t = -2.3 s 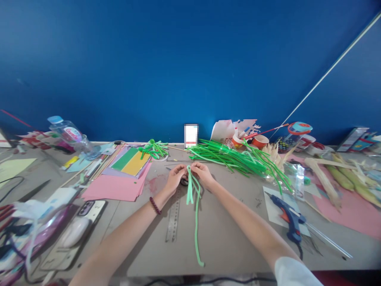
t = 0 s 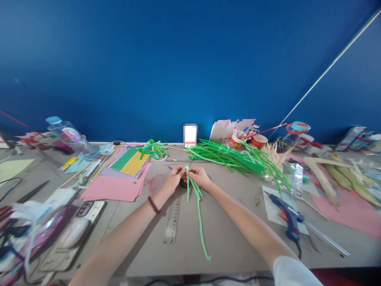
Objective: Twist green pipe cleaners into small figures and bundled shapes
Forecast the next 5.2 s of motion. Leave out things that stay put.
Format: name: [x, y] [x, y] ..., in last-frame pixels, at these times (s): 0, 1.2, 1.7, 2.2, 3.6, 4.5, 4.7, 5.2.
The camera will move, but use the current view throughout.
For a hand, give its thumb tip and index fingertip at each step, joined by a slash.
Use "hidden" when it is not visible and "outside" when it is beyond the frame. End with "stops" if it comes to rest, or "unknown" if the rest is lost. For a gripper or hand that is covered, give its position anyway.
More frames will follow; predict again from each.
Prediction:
right hand: [185, 173]/[186, 176] [186, 173]/[189, 176] [187, 173]/[189, 176] [186, 172]/[189, 175] [188, 168]/[189, 170] stops

